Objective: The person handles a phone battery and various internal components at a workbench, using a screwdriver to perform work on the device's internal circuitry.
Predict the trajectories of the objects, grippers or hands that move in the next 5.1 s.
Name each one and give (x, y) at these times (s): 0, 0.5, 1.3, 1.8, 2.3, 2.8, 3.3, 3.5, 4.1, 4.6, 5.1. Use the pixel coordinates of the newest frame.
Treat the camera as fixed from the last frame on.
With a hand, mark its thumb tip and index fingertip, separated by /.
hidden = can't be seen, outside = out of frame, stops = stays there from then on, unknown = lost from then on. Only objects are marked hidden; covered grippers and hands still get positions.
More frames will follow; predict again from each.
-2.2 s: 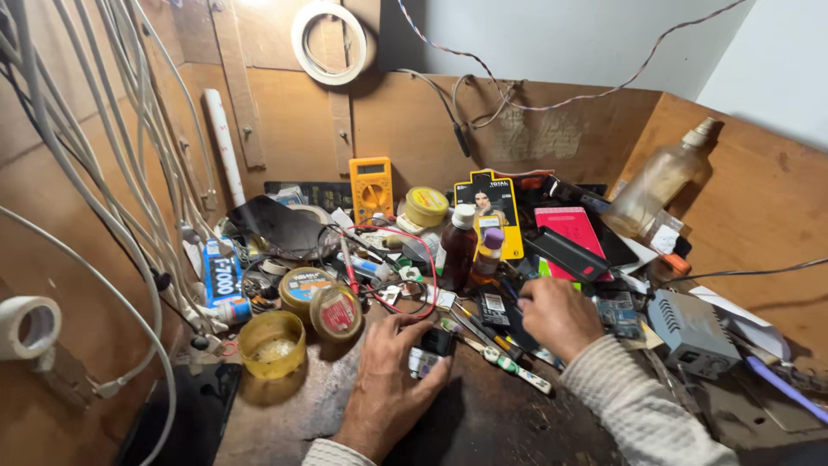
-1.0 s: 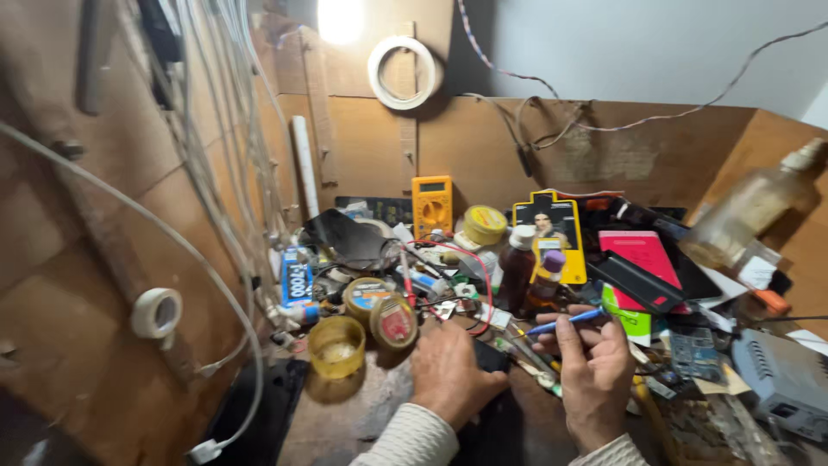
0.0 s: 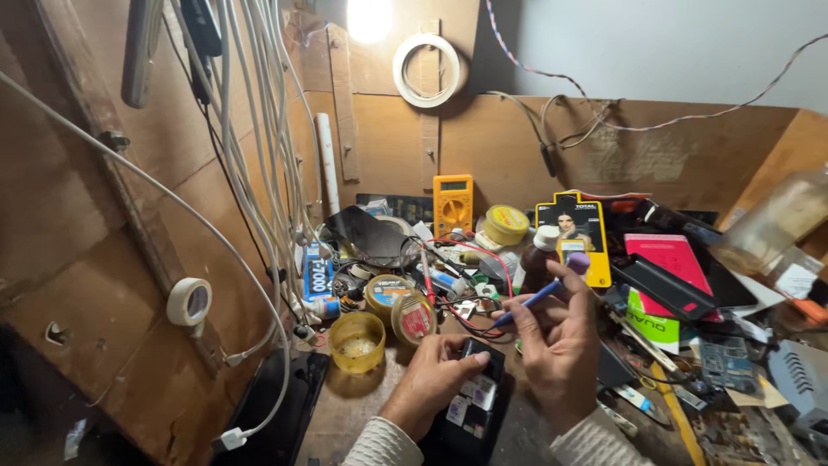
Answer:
blue precision screwdriver: (525, 306) (510, 313) (503, 314) (497, 314) (494, 315) (493, 317) (504, 316) (504, 318) (499, 321) (502, 321) (492, 325)
right hand: (520, 305)/(550, 266) (499, 315)/(527, 273) (490, 319)/(519, 267) (482, 320)/(507, 274) (480, 323)/(504, 271) (481, 322)/(504, 268) (497, 320)/(524, 272) (496, 320)/(524, 273) (484, 322)/(518, 272) (495, 323)/(521, 275) (474, 330)/(503, 279)

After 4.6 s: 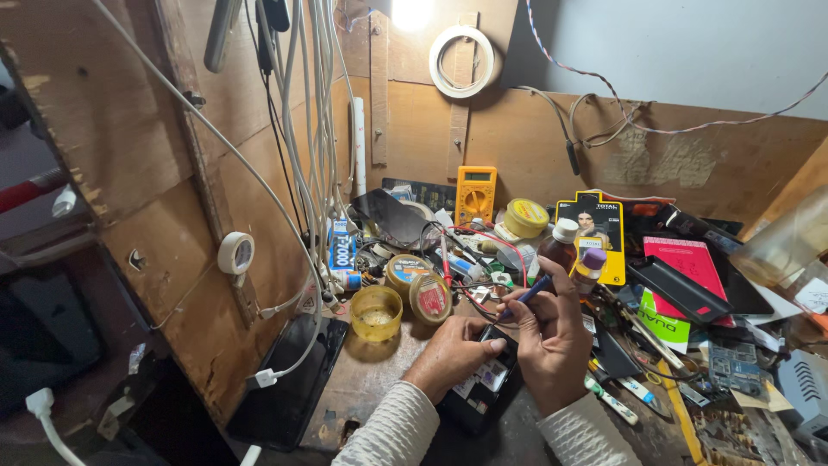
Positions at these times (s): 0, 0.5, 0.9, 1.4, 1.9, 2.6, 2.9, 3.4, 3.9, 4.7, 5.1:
right hand: (514, 302)/(543, 258) (494, 306)/(526, 260) (500, 305)/(526, 257) (503, 305)/(532, 255) (512, 304)/(541, 258) (505, 302)/(536, 257) (507, 303)/(538, 257) (504, 305)/(530, 260) (495, 313)/(523, 265) (495, 307)/(522, 264) (497, 303)/(526, 260)

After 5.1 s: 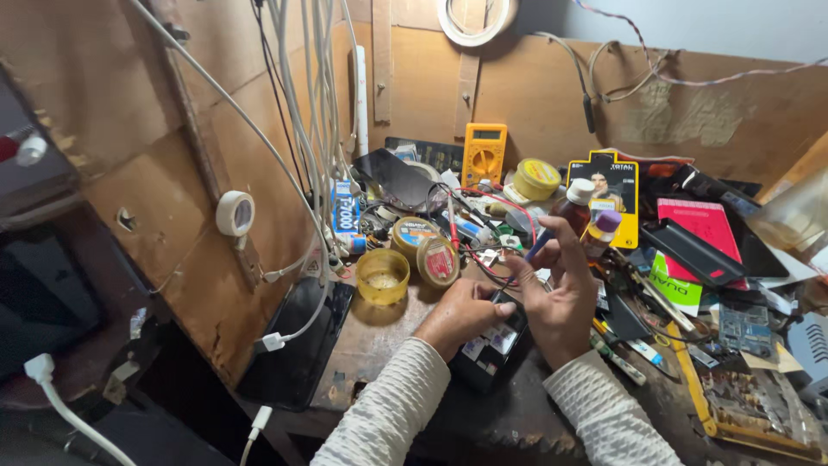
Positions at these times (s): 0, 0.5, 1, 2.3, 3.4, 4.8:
black mobile phone with open back: (492, 342) (496, 344) (491, 341) (498, 328) (501, 321) (499, 321)
blue precision screwdriver: (524, 261) (531, 262) (525, 259) (531, 244) (528, 232) (528, 236)
left hand: (511, 310)/(515, 305) (516, 307)/(515, 302) (511, 307)/(511, 297) (517, 292)/(526, 280) (513, 282)/(515, 279) (514, 283)/(514, 284)
right hand: (508, 262)/(540, 217) (523, 255)/(547, 213) (526, 251)/(544, 211) (521, 242)/(546, 202) (517, 235)/(541, 192) (523, 234)/(545, 188)

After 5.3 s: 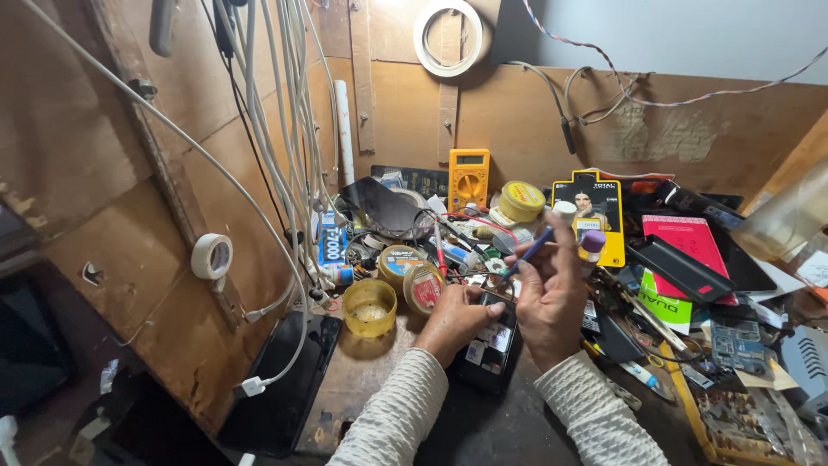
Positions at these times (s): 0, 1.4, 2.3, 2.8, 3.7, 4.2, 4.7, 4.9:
blue precision screwdriver: (523, 260) (577, 260) (569, 256) (546, 262) (519, 266) (518, 268) (517, 274) (517, 275)
left hand: (502, 308)/(505, 305) (501, 321)/(503, 315) (492, 305)/(484, 287) (499, 309)/(501, 301) (496, 310)/(497, 296) (495, 313)/(495, 301) stops
right hand: (521, 260)/(549, 215) (571, 265)/(610, 227) (566, 259)/(604, 225) (536, 260)/(575, 224) (504, 273)/(530, 226) (506, 280)/(527, 227) (504, 282)/(526, 233) (498, 282)/(525, 233)

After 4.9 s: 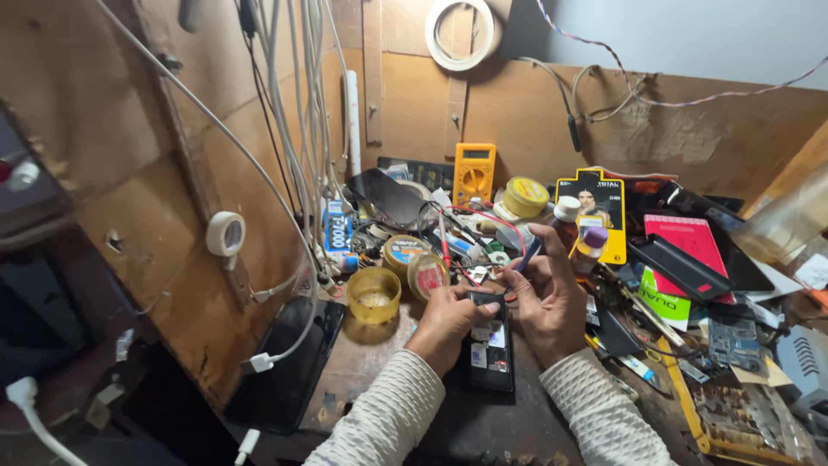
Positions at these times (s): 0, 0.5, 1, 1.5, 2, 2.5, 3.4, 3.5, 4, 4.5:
blue precision screwdriver: (521, 267) (521, 263) (518, 266) (522, 263) (519, 262) (521, 263) (524, 259) (524, 263) (533, 264) (568, 287)
left hand: (495, 306)/(499, 295) (494, 307)/(498, 296) (494, 307)/(494, 294) (497, 307)/(496, 294) (498, 305)/(496, 292) (498, 308)/(498, 295) (498, 308)/(499, 296) (499, 309)/(501, 294) (499, 307)/(498, 294) (505, 323)/(491, 292)
right hand: (503, 273)/(531, 226) (506, 270)/(532, 223) (515, 259)/(532, 223) (523, 257)/(531, 221) (514, 256)/(523, 223) (521, 249)/(521, 218) (521, 256)/(530, 221) (520, 254)/(532, 219) (537, 259)/(555, 210) (571, 285)/(598, 245)

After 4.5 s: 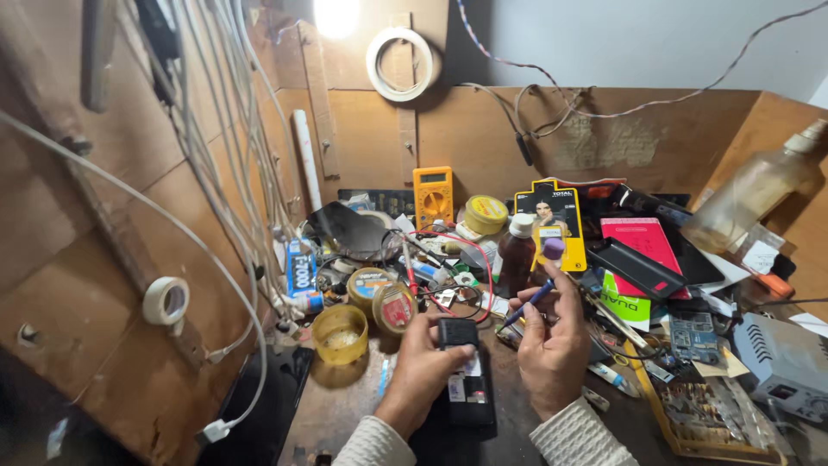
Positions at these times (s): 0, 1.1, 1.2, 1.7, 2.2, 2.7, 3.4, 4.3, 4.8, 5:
black mobile phone with open back: (466, 373) hidden hidden (457, 344) (458, 349) stops
blue precision screwdriver: (525, 307) (531, 307) (530, 310) (527, 303) (522, 302) (508, 309) (494, 318) stops
left hand: (470, 349)/(454, 319) (460, 336)/(459, 344) (453, 329)/(452, 339) (474, 330)/(468, 300) (449, 317)/(463, 309) (442, 315)/(454, 304) (445, 319)/(453, 306) stops
right hand: (528, 304)/(547, 261) (532, 305)/(550, 267) (532, 306)/(551, 269) (512, 311)/(545, 264) (509, 304)/(548, 258) (499, 312)/(533, 266) (477, 329)/(504, 279) (483, 328)/(503, 278) (484, 324)/(504, 280) (494, 323)/(508, 278)

